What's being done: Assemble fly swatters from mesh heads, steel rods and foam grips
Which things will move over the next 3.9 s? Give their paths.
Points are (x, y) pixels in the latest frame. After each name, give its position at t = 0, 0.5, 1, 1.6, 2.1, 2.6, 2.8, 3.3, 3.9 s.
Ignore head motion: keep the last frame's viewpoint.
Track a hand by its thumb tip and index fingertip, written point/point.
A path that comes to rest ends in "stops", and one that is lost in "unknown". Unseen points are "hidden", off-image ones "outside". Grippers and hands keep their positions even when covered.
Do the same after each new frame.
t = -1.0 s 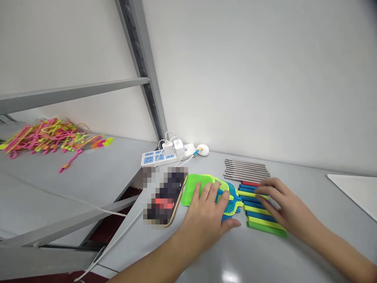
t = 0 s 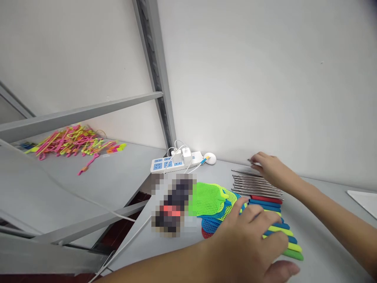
telescopic steel rod: (252, 161) hidden hidden (307, 256) (336, 232) (333, 224) (330, 224) (324, 235) (303, 227)
green foam grip: (292, 254) (292, 254) (292, 254) (292, 254) (292, 254) (287, 253) (284, 257) (269, 262) (271, 258)
left hand: (296, 270)/(279, 239) (278, 247)/(273, 246) (288, 257)/(284, 248) (274, 267)/(297, 277) (272, 248)/(274, 245) (270, 250)/(275, 251) (283, 264)/(297, 267) (296, 272)/(286, 273) (293, 263)/(273, 273)

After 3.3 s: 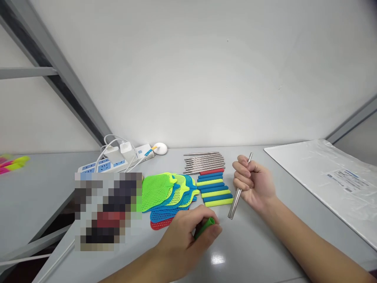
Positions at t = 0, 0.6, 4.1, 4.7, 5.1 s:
telescopic steel rod: (240, 188) (229, 187) hidden hidden (182, 178)
green foam grip: (204, 228) (209, 223) hidden hidden (174, 199)
left hand: (219, 226)/(217, 230) (221, 219)/(210, 235) unknown
right hand: (243, 170)/(249, 167) (234, 172)/(240, 169) unknown

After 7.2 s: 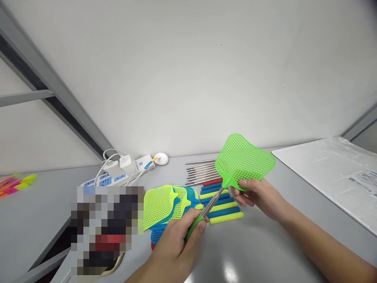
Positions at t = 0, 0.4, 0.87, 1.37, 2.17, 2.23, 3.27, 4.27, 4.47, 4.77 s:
green mesh swatter head: (243, 161) (245, 168) (241, 183) (290, 151) (327, 147) (344, 137) outside (364, 167) (349, 163) (353, 166)
telescopic steel rod: (212, 203) (213, 206) (214, 225) (225, 192) (232, 178) (231, 169) (237, 168) (265, 197) (255, 191) (275, 174)
green foam grip: (194, 227) (199, 223) hidden hidden hidden (98, 209) (79, 213) (123, 240) (127, 230) (183, 203)
left hand: (206, 222)/(209, 231) (207, 225)/(211, 230) (213, 234)/(214, 253) (196, 218)/(188, 227) (176, 200)/(169, 204) (163, 191)/(159, 197) (159, 191)/(147, 199) (197, 220)/(181, 217) (194, 213)/(184, 209) (181, 209)/(173, 210)
right hand: (237, 181)/(243, 200) (228, 183)/(243, 212) (213, 202)/(224, 225) unknown

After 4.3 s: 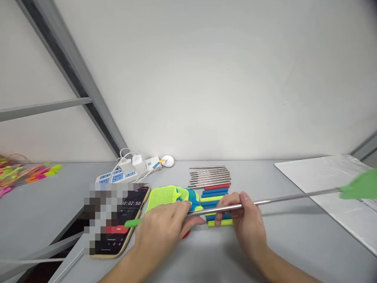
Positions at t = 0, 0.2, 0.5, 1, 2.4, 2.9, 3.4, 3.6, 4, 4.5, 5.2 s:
green mesh swatter head: (364, 186) (346, 181) (344, 183) (342, 188) (283, 165) (257, 171) (243, 130) (244, 151) (245, 170) (242, 170) (242, 170)
telescopic steel rod: (259, 203) (250, 197) (269, 182) (275, 204) (221, 191) (215, 195) (248, 175) (254, 183) (260, 190) stops
green foam grip: (134, 223) (136, 216) (184, 201) (202, 223) (184, 205) (187, 208) (250, 220) (268, 220) (284, 220) (283, 222) (282, 227)
telescopic steel rod: hidden hidden hidden hidden hidden hidden (206, 168) (206, 168) (206, 168) (197, 169) (207, 184)
left hand: (196, 217)/(182, 213) (194, 211)/(185, 207) (183, 206)/(176, 206) (206, 235)/(199, 229) (183, 210)/(185, 209) (187, 209)/(189, 216) (219, 273)/(215, 248) (215, 261)/(206, 260) (213, 257)/(203, 262) (219, 259)/(210, 255) (208, 242)/(215, 238)
right hand: (244, 187)/(226, 204) (241, 186)/(223, 199) (272, 170)/(253, 175) (237, 199)/(213, 211) (255, 177)/(230, 167) (244, 182)/(239, 192) (242, 187)/(250, 203) unknown

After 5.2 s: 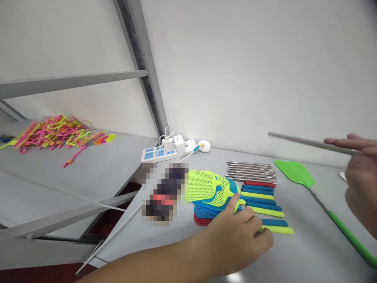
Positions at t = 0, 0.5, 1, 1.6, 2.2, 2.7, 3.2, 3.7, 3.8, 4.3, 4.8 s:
telescopic steel rod: (263, 176) (295, 204) (328, 246) (344, 235) (324, 224) (340, 224) (333, 232) (293, 227) (300, 229) (309, 225) (293, 222)
neon yellow foam grip: (277, 230) (277, 230) (277, 230) (273, 219) (266, 222) (259, 230) (265, 241) (257, 230) (261, 232) (266, 225) (264, 220)
left hand: (255, 233)/(263, 232) (282, 218)/(273, 204) (308, 279)/(322, 272) (258, 223)/(256, 219) (270, 223)/(271, 221) (283, 234)/(266, 227) (311, 262)/(290, 240) (285, 237)/(278, 233) (286, 236)/(283, 239) (260, 195)/(267, 222) (287, 219)/(273, 235)

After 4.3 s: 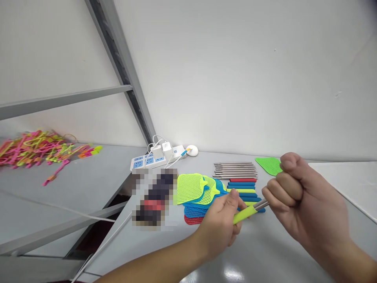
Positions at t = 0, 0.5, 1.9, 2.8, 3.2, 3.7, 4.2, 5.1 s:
telescopic steel rod: (262, 204) (253, 204) (231, 170) (213, 158) (205, 155) (201, 155) (195, 151) (199, 156)
neon yellow foam grip: (243, 215) (240, 210) (228, 197) (212, 189) (208, 189) (207, 187) (203, 187) (205, 190)
left hand: (235, 189)/(244, 212) (255, 205)/(248, 222) (250, 193)/(249, 202) (244, 190)/(241, 190) (241, 194)/(238, 192) (240, 198)/(241, 196) (238, 204)/(238, 201) (240, 205)/(237, 199)
right hand: (281, 166)/(288, 170) (259, 168)/(264, 171) (259, 192)/(267, 190) (255, 253)/(258, 246) (252, 253)/(258, 246) (248, 236)/(249, 226) (252, 225)/(248, 227) (251, 226)/(248, 226)

